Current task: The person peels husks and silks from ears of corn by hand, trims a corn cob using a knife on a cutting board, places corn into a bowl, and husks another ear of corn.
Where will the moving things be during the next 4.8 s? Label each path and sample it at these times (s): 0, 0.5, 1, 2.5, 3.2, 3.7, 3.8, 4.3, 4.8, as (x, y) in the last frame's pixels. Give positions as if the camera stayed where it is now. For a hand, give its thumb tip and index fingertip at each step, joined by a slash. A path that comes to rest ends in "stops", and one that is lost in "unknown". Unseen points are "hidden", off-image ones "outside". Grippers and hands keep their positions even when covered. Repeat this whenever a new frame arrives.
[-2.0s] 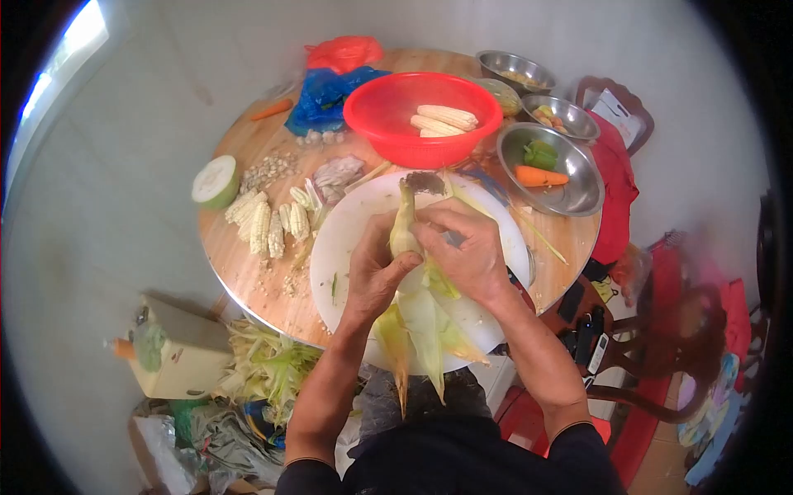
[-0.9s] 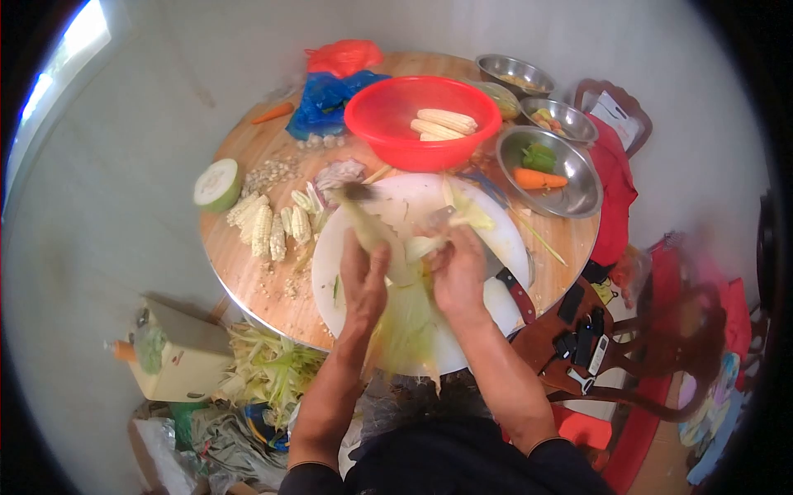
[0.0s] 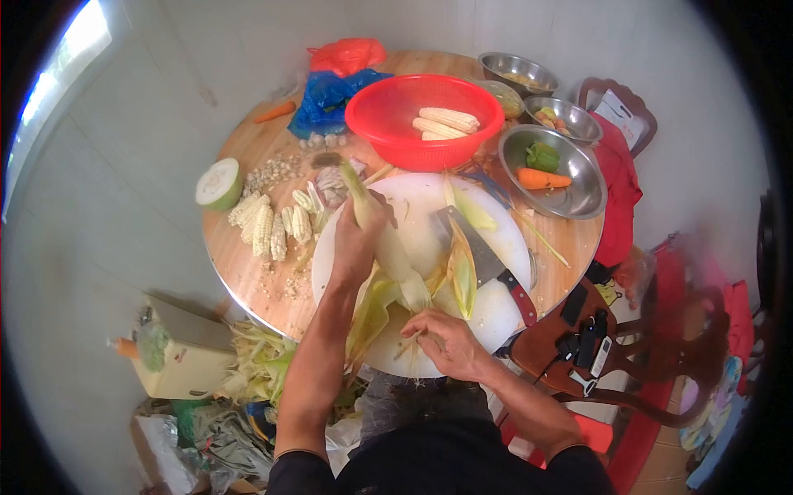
ear of corn: (382, 238) (388, 240) (402, 239) (382, 227) (417, 226) (421, 229) (425, 230) (388, 235) (388, 239)
left hand: (387, 213)/(380, 199) (418, 262)/(399, 217) (429, 263)/(409, 217) (373, 216)/(381, 192) (432, 251)/(418, 209) (428, 249)/(419, 207) (433, 248)/(420, 207) (364, 214)/(383, 204) (357, 200)/(381, 199)
right hand: (424, 332)/(413, 324) (429, 240)/(427, 224) (426, 237)/(424, 226) (442, 308)/(430, 304) (431, 215)/(430, 209) (453, 209)/(445, 209) (453, 210)/(445, 208) (453, 258)/(454, 255) (450, 289)/(440, 288)

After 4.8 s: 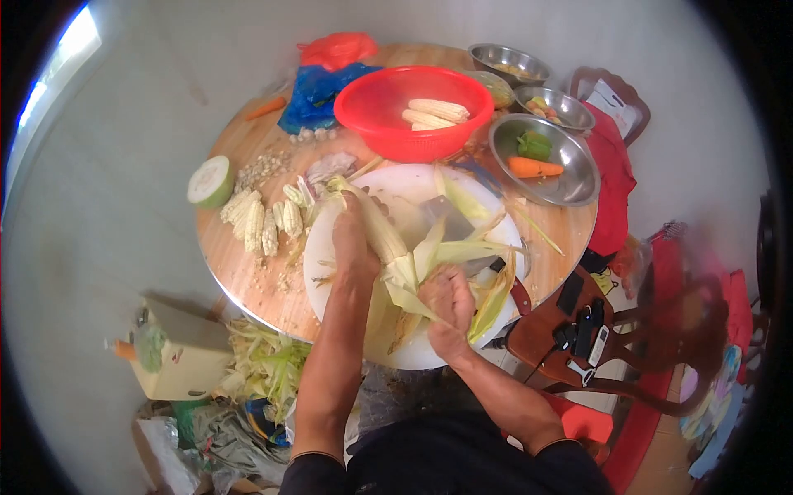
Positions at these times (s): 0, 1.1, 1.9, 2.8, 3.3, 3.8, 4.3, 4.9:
ear of corn: (378, 229) (401, 214) (399, 212) (361, 224) (375, 225) (378, 215) stops
left hand: (346, 190)/(370, 190) (433, 244)/(401, 190) (420, 240)/(401, 194) (344, 209)/(354, 195) (354, 208)/(371, 193) (369, 213)/(364, 188) (363, 207)/(374, 184) (376, 218)/(373, 195)
right hand: (441, 277)/(431, 277) (424, 205)/(419, 201) (434, 204)/(431, 205) (442, 307)/(432, 297) (389, 258)/(403, 236) (391, 243)/(403, 234) (392, 250)/(400, 247) (402, 293)/(408, 289)

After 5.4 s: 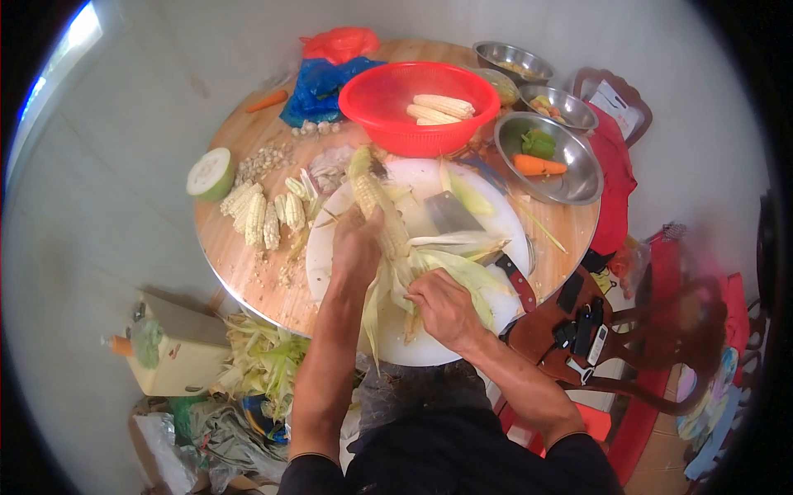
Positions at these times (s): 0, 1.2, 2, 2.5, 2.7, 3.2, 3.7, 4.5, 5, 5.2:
ear of corn: (379, 210) (359, 207) (413, 210) (373, 212) (370, 214) (389, 215) (372, 207) (368, 228) (344, 216) (356, 222)
bunch of corn husks: hidden hidden hidden hidden (417, 293) (429, 308) (438, 310) (453, 320) (418, 301) (434, 308)
left hand: (383, 210)/(385, 196) (382, 225)/(374, 202) (439, 248)/(419, 205) (375, 223)/(381, 201) (360, 219)/(371, 199) (398, 239)/(382, 195) (358, 216)/(369, 192) (410, 229)/(399, 215) (388, 213)/(378, 211) (369, 205)/(375, 211)
right hand: (412, 296)/(417, 293) (419, 275)/(418, 262) (437, 191)/(434, 186) (466, 212)/(456, 221) (451, 257)/(445, 261) (407, 259)/(413, 206) (405, 272)/(408, 235) (402, 274)/(407, 262) (395, 255)/(399, 252) (398, 267)/(396, 256)

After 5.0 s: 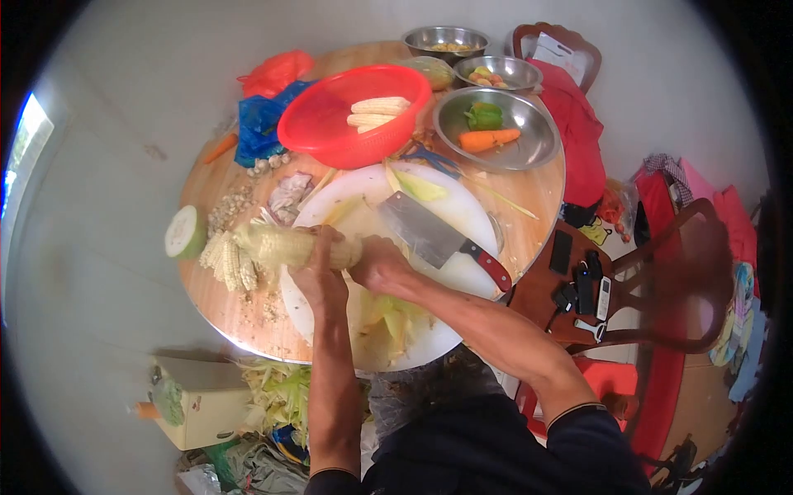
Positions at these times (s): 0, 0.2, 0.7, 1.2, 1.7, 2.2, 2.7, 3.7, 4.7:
ear of corn: (295, 246) (306, 248) (320, 247) (319, 243) (298, 262) (196, 326) (208, 357) (285, 321) (375, 266)
bunch of corn husks: (392, 307) (404, 311) (408, 312) (401, 312) (452, 249) (361, 353) hidden hidden hidden
left hand: (328, 234)/(320, 234) (311, 230)/(320, 235) (322, 226)/(328, 228) (310, 218)/(317, 219) (266, 245)/(285, 240) (166, 326)/(189, 302) (178, 357)/(206, 336) (263, 327)/(293, 299) (412, 294)/(380, 263)
right hand: (356, 269)/(362, 264) (357, 280)/(356, 270) (368, 286)/(364, 279) (366, 289)/(369, 279) (471, 198)/(454, 200) (356, 310)/(363, 288) (315, 362)/(312, 344) (284, 259)/(285, 256) (393, 281)/(399, 240)

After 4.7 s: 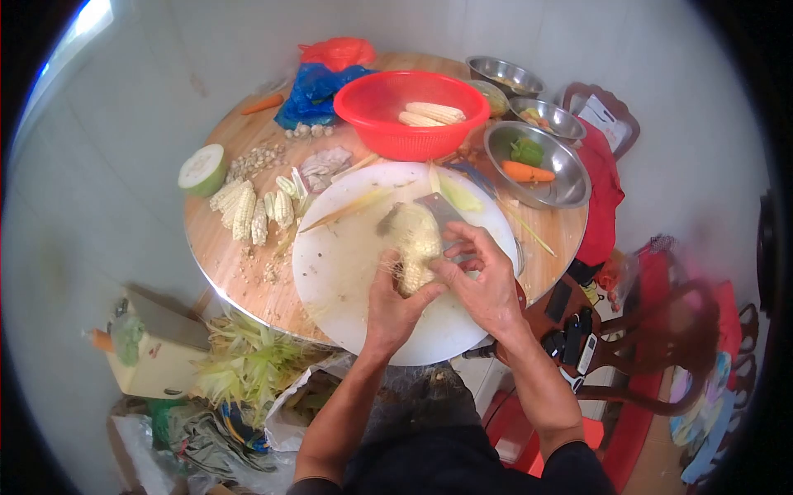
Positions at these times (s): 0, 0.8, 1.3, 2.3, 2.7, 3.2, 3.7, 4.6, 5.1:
ear of corn: (418, 247) (401, 265) (417, 271) (420, 280) (422, 294) (406, 282) (407, 280) (417, 285) (421, 291)
left hand: (445, 285)/(419, 247) (404, 265)/(401, 244) (413, 275)/(415, 253) (392, 268)/(418, 267) (402, 267)/(433, 270) (382, 258)/(410, 253) (393, 260)/(411, 254) (397, 266)/(428, 262) (406, 268)/(434, 270)
right hand: (435, 265)/(449, 228) (461, 267)/(456, 266) (436, 238)/(436, 226) (434, 266)/(438, 244) (453, 279)/(457, 267) (438, 312)/(438, 308) (427, 293)/(440, 282) (467, 244)/(459, 242) (444, 279)/(451, 279)

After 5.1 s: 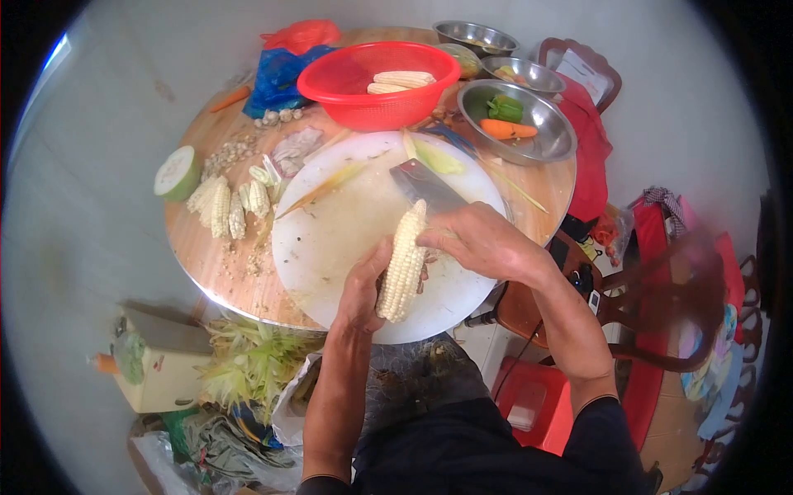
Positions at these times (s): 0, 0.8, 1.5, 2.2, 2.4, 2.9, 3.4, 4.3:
ear of corn: (404, 262) (395, 261) (387, 254) (401, 259) (404, 264) (396, 260) (393, 262) (378, 269)
left hand: (383, 239)/(415, 238) (381, 242)/(409, 239) (366, 236)/(392, 234) (377, 237)/(399, 227) (381, 239)/(402, 230) (380, 245)/(402, 230) (373, 242)/(400, 229) (351, 233)/(398, 239)
right hand: (425, 246)/(434, 245) (435, 217)/(440, 212) (427, 305)/(436, 301) (429, 217)/(440, 217) (421, 218)/(438, 217) (433, 226)/(441, 230) (444, 205)/(443, 211) (416, 270)/(422, 271)

